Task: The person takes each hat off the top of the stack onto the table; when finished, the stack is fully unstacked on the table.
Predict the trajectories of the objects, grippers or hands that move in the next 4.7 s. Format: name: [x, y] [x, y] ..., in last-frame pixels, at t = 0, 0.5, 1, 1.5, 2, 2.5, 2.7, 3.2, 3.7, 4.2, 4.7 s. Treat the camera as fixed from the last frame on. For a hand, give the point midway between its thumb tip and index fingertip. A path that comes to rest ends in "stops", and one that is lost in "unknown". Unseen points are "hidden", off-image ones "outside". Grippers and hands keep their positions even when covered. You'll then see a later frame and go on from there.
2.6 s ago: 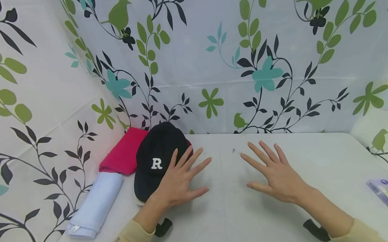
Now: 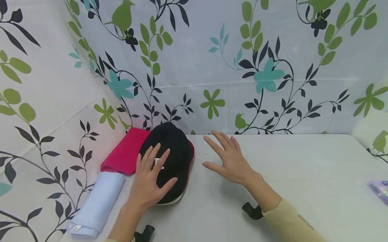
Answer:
left hand: [169, 164] [155, 167] [146, 169] [140, 169] [136, 171] [136, 174] [138, 175] [140, 176] [139, 176] [137, 173] [141, 171]
right hand: [202, 150] [190, 149] [182, 146] [178, 142] [172, 139] [168, 139] [168, 140] [170, 144] [171, 143] [172, 139] [176, 134]

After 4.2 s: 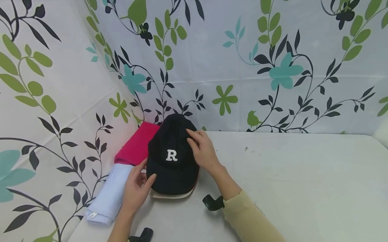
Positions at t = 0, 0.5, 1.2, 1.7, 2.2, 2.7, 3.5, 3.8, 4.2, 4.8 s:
black cap with white R: [173, 153] [179, 150] [190, 147] [198, 144] [209, 141] [217, 141] [226, 144] [228, 144] [231, 145] [231, 150]
left hand: [149, 167] [153, 165] [166, 164] [173, 161] [183, 156] [191, 155] [200, 155] [204, 155] [209, 158] [213, 164]
right hand: [184, 135] [189, 129] [200, 124] [208, 122] [220, 119] [228, 119] [237, 123] [239, 123] [239, 124] [240, 131]

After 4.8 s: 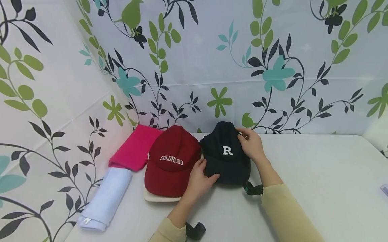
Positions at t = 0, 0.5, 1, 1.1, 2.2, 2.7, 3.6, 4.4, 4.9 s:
left hand: [208, 166] [209, 171] [208, 168] [208, 166] [191, 163] [177, 167] [152, 168] [146, 169] [147, 171]
right hand: [235, 132] [233, 136] [233, 136] [232, 135] [221, 148] [219, 159] [222, 172] stops

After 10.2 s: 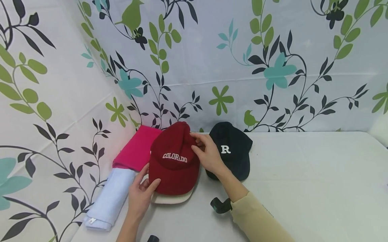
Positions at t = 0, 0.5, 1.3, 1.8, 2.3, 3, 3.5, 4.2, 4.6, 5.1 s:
red COLORADO cap: [175, 157] [176, 155] [177, 145] [191, 138] [208, 136] [231, 134] [243, 136] [265, 136] [270, 138] [274, 139]
left hand: [151, 171] [153, 168] [153, 157] [168, 151] [186, 149] [207, 147] [220, 150] [240, 149] [247, 151] [255, 154]
right hand: [188, 141] [190, 138] [191, 127] [205, 120] [222, 117] [247, 116] [261, 117] [281, 116] [285, 119] [289, 120]

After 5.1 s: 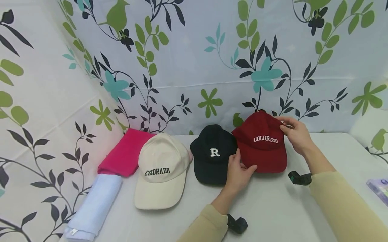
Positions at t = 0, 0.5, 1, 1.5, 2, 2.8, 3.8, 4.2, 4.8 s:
red COLORADO cap: [262, 141] [263, 146] [263, 149] [262, 149] stops
left hand: [244, 156] [245, 162] [245, 165] [246, 162] [240, 159] [228, 161] [216, 167] [214, 167] [208, 166]
right hand: [276, 122] [275, 128] [275, 130] [275, 124] [268, 128] [254, 156] [254, 164] [255, 166] [256, 168]

